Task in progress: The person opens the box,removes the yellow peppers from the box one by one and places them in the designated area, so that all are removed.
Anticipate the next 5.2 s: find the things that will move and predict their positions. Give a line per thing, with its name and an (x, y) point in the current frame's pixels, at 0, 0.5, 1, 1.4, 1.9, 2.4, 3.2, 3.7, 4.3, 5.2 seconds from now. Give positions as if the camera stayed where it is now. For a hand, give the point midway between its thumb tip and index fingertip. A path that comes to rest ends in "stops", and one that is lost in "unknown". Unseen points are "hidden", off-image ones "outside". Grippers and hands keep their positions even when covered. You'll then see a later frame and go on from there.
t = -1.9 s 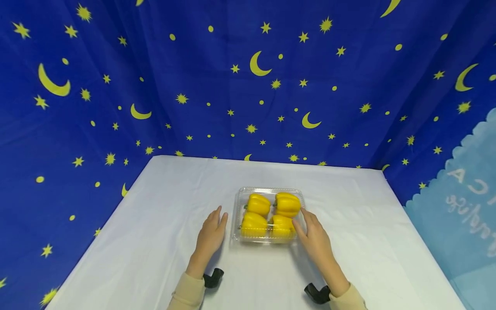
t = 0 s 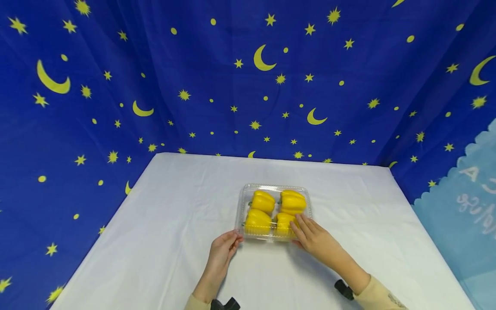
clear plastic clamshell box: (274, 212) (275, 213) (275, 212) (275, 211) (275, 210) (276, 205) (276, 199) (276, 197) (275, 198) (274, 202)
right hand: (291, 232) (291, 233) (292, 226) (293, 219) (302, 195) (312, 171) (309, 160) (307, 164) (303, 173) (301, 182)

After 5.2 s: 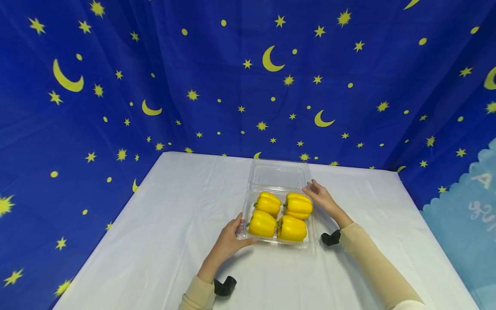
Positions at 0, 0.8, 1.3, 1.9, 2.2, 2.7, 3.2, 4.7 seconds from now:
right hand: (307, 184) (313, 184) (319, 185) (320, 193) (312, 198) (303, 202) (298, 202) (296, 200)

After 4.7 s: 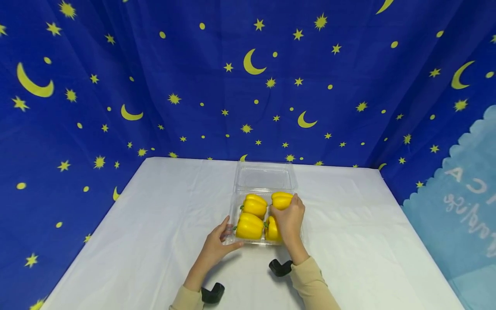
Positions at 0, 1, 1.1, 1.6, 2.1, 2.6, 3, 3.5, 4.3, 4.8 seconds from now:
yellow bell pepper: (283, 202) (290, 194) (292, 194) (304, 190) (308, 188) (313, 188) (316, 188) (320, 189) (325, 191) (325, 192)
right hand: (282, 201) (290, 194) (291, 194) (304, 189) (309, 187) (313, 188) (317, 188) (321, 189) (326, 191) (326, 192)

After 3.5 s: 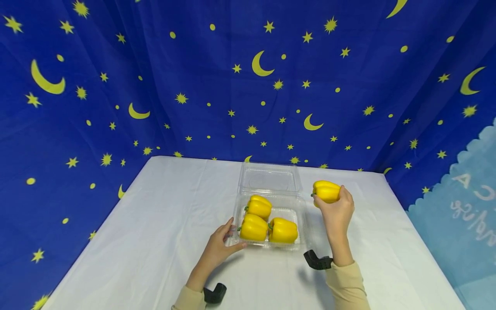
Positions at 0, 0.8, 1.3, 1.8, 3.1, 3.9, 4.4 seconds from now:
yellow bell pepper: (326, 191) (331, 193) (331, 195) (330, 197) (327, 203) (326, 205) (325, 208)
right hand: (327, 191) (332, 193) (332, 195) (331, 197) (329, 202) (327, 204) (327, 206)

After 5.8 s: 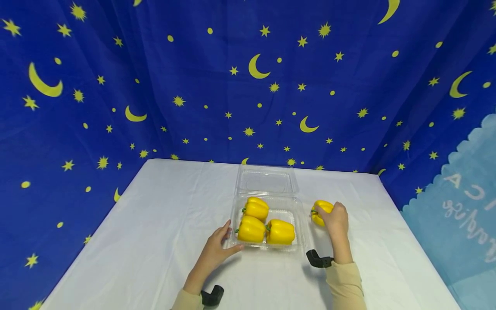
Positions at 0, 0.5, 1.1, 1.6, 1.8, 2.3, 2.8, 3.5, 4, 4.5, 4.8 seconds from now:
right hand: (326, 206) (325, 203) (324, 200) (320, 202) (315, 203) (309, 206) (304, 208) (302, 211) (301, 213) (300, 214) (298, 217)

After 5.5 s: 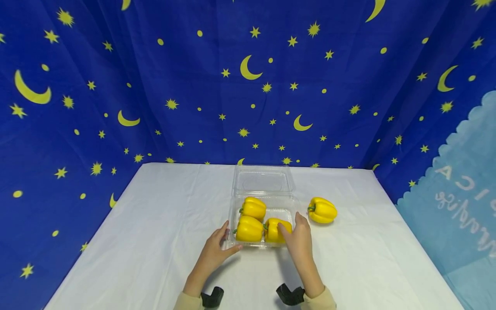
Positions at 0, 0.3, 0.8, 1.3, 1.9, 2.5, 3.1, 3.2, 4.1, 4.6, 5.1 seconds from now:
yellow bell pepper: (278, 231) (278, 231) (277, 230) (276, 229) (277, 229) (279, 222) (288, 211) (289, 209) (310, 202) (330, 200) (343, 199)
right hand: (287, 220) (284, 221) (279, 224) (275, 226) (275, 226) (277, 219) (287, 208) (289, 206) (311, 199) (329, 198) (343, 197)

